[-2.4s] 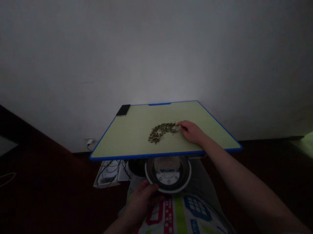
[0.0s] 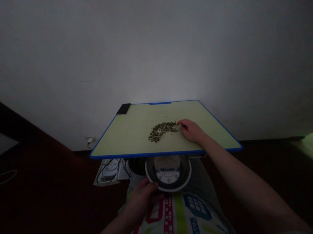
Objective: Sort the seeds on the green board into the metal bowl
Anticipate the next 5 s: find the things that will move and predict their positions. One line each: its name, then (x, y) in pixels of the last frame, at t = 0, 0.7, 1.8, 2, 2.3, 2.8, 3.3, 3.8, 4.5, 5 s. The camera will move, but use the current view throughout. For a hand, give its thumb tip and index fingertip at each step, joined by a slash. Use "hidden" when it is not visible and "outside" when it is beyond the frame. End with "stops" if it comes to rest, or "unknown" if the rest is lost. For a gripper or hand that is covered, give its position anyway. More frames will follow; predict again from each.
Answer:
right hand: (182, 127)/(176, 125) (179, 127)/(175, 124) (180, 128)/(175, 127) (180, 129)/(175, 128) (179, 127)/(174, 126) (177, 130)/(172, 128) (175, 128)/(171, 126) stops

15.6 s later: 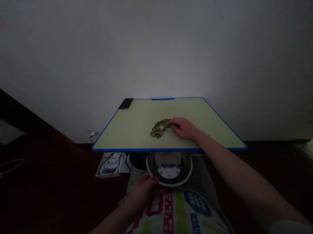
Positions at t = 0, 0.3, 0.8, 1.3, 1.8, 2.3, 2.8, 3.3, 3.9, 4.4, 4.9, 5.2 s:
right hand: (173, 127)/(168, 125) (172, 126)/(167, 124) (173, 125)/(168, 123) (171, 126)/(166, 124) (172, 127)/(167, 126) (171, 129)/(165, 126) (174, 128)/(168, 126) (203, 129)/(202, 126) (179, 132)/(179, 130) (173, 133)/(173, 130) (172, 133)/(170, 130) (172, 133)/(170, 130)

